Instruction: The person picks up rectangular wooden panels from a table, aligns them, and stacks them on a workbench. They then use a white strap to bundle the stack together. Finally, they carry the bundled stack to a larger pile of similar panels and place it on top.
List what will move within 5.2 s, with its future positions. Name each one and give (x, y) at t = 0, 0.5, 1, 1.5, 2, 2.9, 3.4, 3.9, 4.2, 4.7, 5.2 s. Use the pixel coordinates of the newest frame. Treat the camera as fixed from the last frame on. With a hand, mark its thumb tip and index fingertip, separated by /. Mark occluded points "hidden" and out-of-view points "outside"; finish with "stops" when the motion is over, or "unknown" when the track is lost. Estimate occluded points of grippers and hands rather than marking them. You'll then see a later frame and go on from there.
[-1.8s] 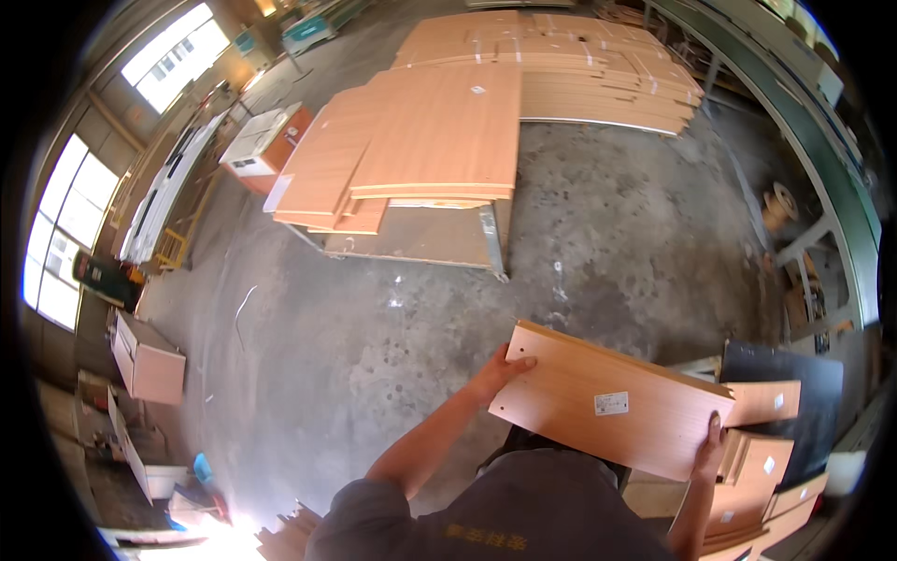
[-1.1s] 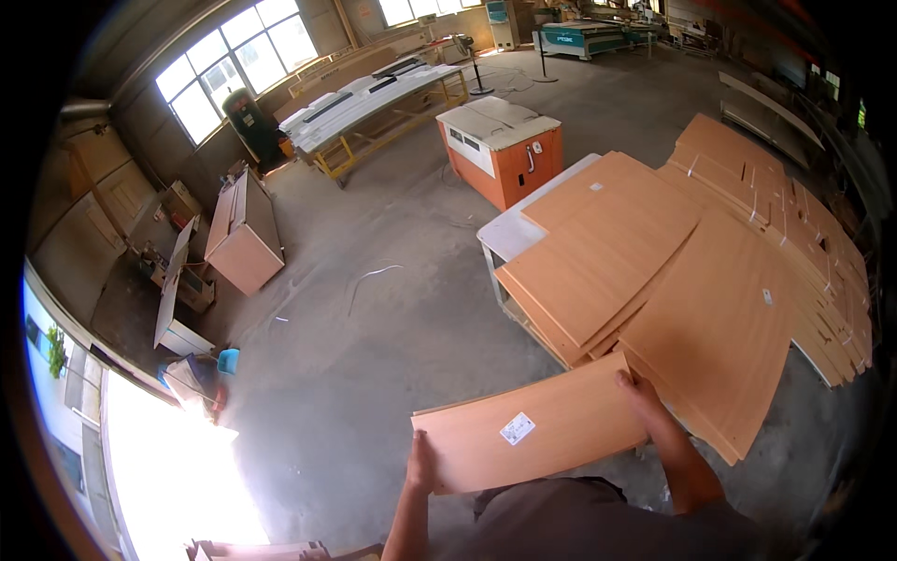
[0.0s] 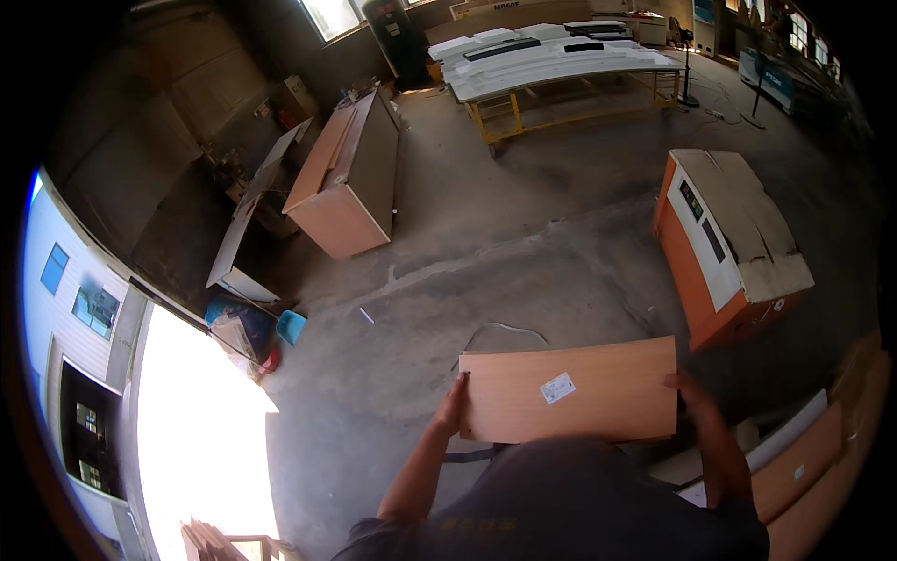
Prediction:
wooden panel with white label: (568, 391) (662, 279) (723, 232) (712, 244) (710, 243) (705, 244) (716, 245) (722, 241) stops
left hand: (458, 382)/(474, 385) (594, 229)/(604, 246) (709, 223)/(705, 229) (702, 236)/(700, 229) (714, 230)/(716, 230) (690, 230)/(691, 232) (698, 237)/(709, 227) (709, 249)/(719, 241) (707, 249)/(718, 241) unknown
right hand: (663, 382)/(647, 363) (703, 326)/(698, 331) (702, 247)/(704, 259) (700, 260)/(697, 261) (731, 256)/(740, 267) (682, 267)/(678, 276) (692, 269)/(699, 285) (732, 262)/(744, 265) (742, 261)/(751, 264) (739, 271)/(736, 274) (735, 270)/(732, 273)

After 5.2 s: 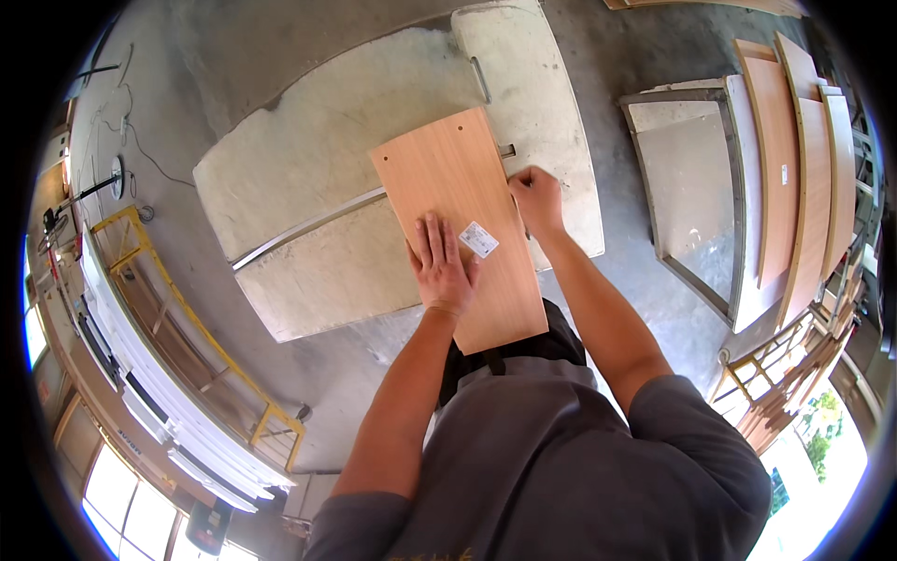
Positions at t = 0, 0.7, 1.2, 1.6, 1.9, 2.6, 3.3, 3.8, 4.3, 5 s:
left hand: (473, 256)/(443, 221) (457, 247)/(423, 214) (443, 211)/(423, 186) (518, 188)/(496, 163) (493, 243)/(472, 210) (493, 183)/(474, 146) (680, 330)/(682, 315) (714, 320)/(714, 311) (772, 341)/(770, 336) (769, 263)/(767, 260)
right hand: (510, 172)/(511, 176) (558, 241)/(555, 243) (651, 336)/(649, 337) (632, 345)/(629, 346) (635, 335)/(634, 337) (618, 312)/(617, 308) (600, 381)/(592, 379) (664, 386)/(661, 382) (710, 370)/(706, 366) (807, 338)/(805, 336)

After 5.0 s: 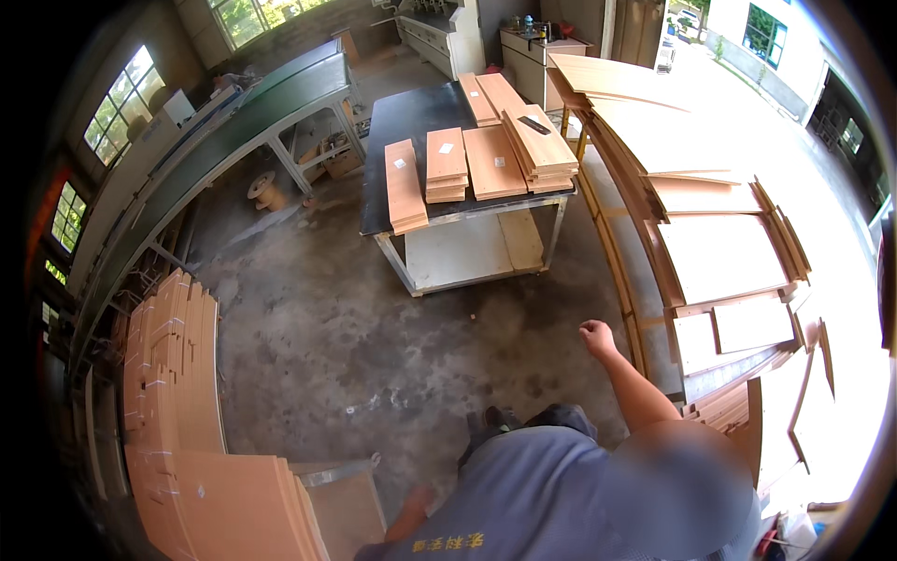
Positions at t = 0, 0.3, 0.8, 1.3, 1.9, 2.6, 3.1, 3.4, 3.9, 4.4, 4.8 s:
dark metal scraper blade: (534, 125) (534, 125) (535, 128) (469, 246) outside hidden hidden hidden hidden hidden hidden
left hand: (436, 499)/(437, 494) (433, 363)/(432, 360) (512, 448)/(510, 447) (546, 442)/(540, 442) (588, 543)/(588, 542) outside unknown
right hand: (582, 330)/(582, 327) (572, 190)/(576, 186) (547, 142)/(553, 136) (477, 259)/(475, 254) outside unknown

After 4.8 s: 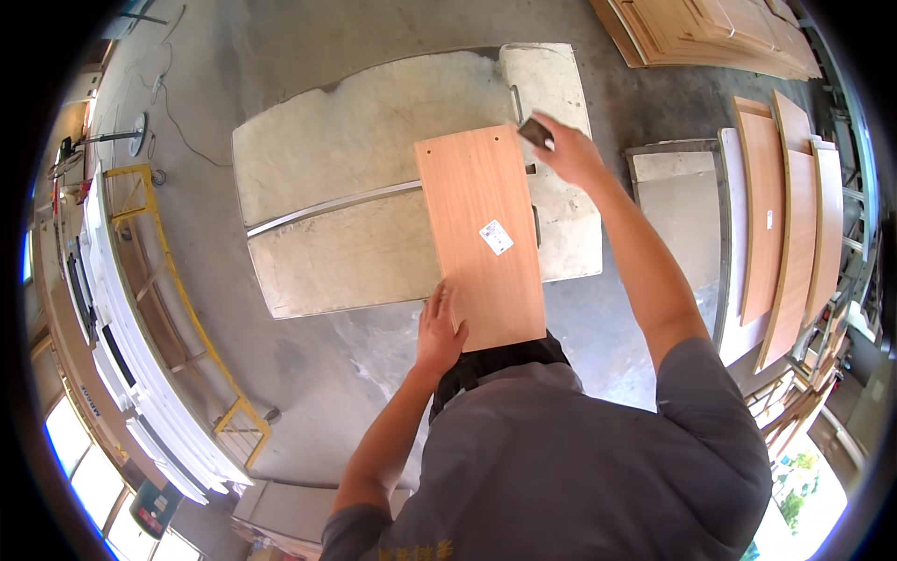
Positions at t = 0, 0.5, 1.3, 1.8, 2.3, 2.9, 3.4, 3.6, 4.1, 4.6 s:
wooden panel with white label: (482, 236) (483, 234) (490, 232) (492, 227) (498, 238) (452, 231) (451, 229) (448, 229) (449, 232) (417, 247)
dark metal scraper blade: (538, 136) (532, 127) (493, 308) (473, 323) (458, 112) (494, 271) (536, 338) (534, 334) (518, 183) (542, 243)
left hand: (464, 324)/(450, 287) (468, 332)/(457, 322) (465, 345)/(465, 324) (469, 336)/(470, 324) (478, 326)/(462, 309) (430, 247)/(423, 236) (431, 246)/(421, 233) (429, 249)/(418, 234) (436, 257)/(425, 244) (380, 262)/(391, 265)
right hand: (539, 148)/(539, 114) (535, 135)/(520, 117) (507, 322)/(489, 292) (484, 337)/(471, 307) (458, 119)/(457, 97) (495, 283)/(509, 246) (530, 348)/(549, 328) (528, 342)/(546, 322) (517, 188)/(526, 179) (537, 257)/(552, 224)

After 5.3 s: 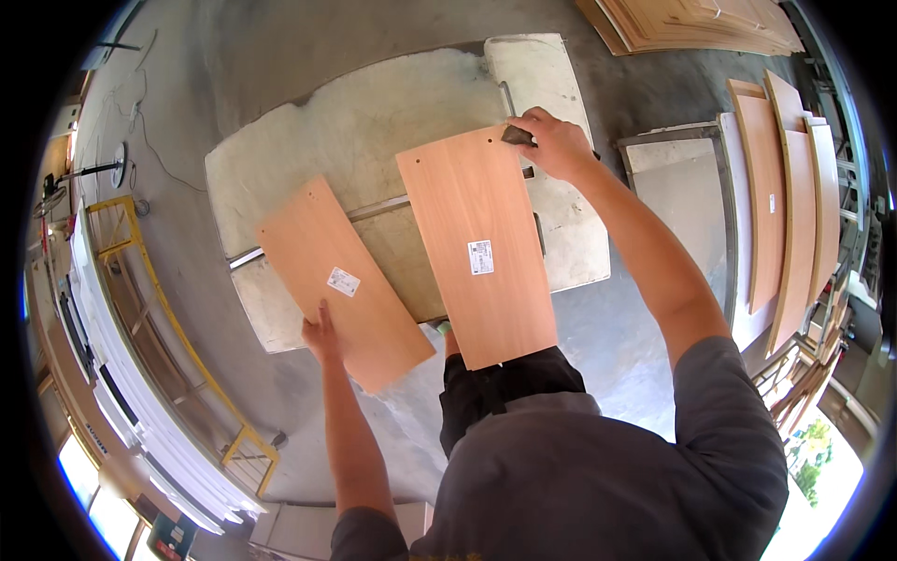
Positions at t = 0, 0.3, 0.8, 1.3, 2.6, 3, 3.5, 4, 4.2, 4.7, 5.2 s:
wooden panel with white label: (343, 283) (390, 317) stops
wooden panel with white label: (479, 245) (479, 245) (479, 245) (479, 245) (498, 225) (487, 247) (358, 269) (328, 278) stops
wooden panel with white label: hidden hidden hidden hidden hidden (483, 318) (483, 318) (483, 318) (483, 318) (496, 302) (470, 299)
dark metal scraper blade: (520, 137) (523, 130) (493, 136) (412, 124) (450, 265) (471, 107) (547, 350) (552, 348) (555, 353) (546, 340) (512, 249)
left hand: (324, 300)/(319, 307) (444, 277)/(389, 252) (482, 270)/(425, 234) (477, 267)/(426, 235) (482, 346)/(473, 345) (462, 344)/(455, 343) (332, 344)/(344, 344) (362, 343)/(350, 334) (458, 344)/(446, 332) (469, 338)/(470, 338) (454, 348)/(455, 346)
right hand: (524, 146)/(515, 122) (531, 138)/(512, 118) (505, 142)/(481, 126) (417, 139)/(406, 106) (466, 281)/(452, 250) (460, 129)/(475, 88) (543, 361)/(557, 336) (547, 358)/(559, 336) (551, 362)/(563, 342) (540, 349)/(555, 327) (508, 257)/(522, 235)

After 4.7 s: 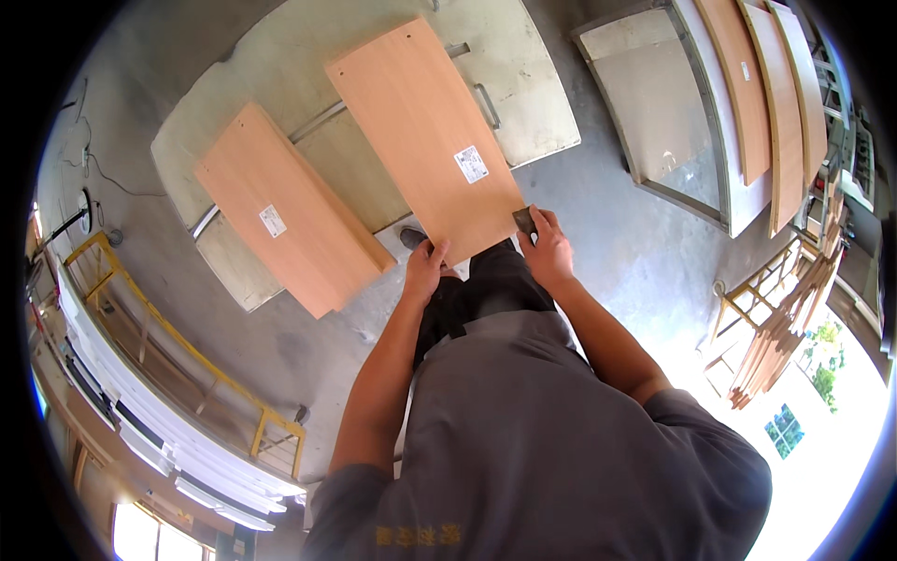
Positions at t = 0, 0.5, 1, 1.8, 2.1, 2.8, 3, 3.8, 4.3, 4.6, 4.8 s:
wooden panel with white label: (428, 140) (408, 153) (395, 148) (409, 147) (412, 140) (424, 131) (423, 133) (302, 227) (268, 226) stops
dark metal scraper blade: (527, 223) (465, 131) (435, 44) (358, 85) (467, 249) (415, 182) (366, 112) (528, 208) (509, 197) (476, 131) (446, 76)
left hand: (444, 239)/(447, 241) (432, 255)/(434, 255) (439, 257)/(425, 244) (444, 245)/(439, 235) (418, 243)/(443, 235) (452, 246)/(442, 234) (451, 248)/(440, 237) (345, 305)/(344, 296) (307, 301)/(296, 301) (325, 295)/(288, 286) (425, 239)/(387, 200)
right hand: (523, 233)/(533, 207) (463, 139)/(473, 114) (443, 53)/(433, 33) (380, 99)/(349, 77) (488, 261)/(461, 231) (435, 188)/(411, 161) (383, 117)/(364, 98) (523, 218)/(534, 186) (506, 208)/(515, 180) (473, 140)/(483, 117) (440, 83)/(451, 63)

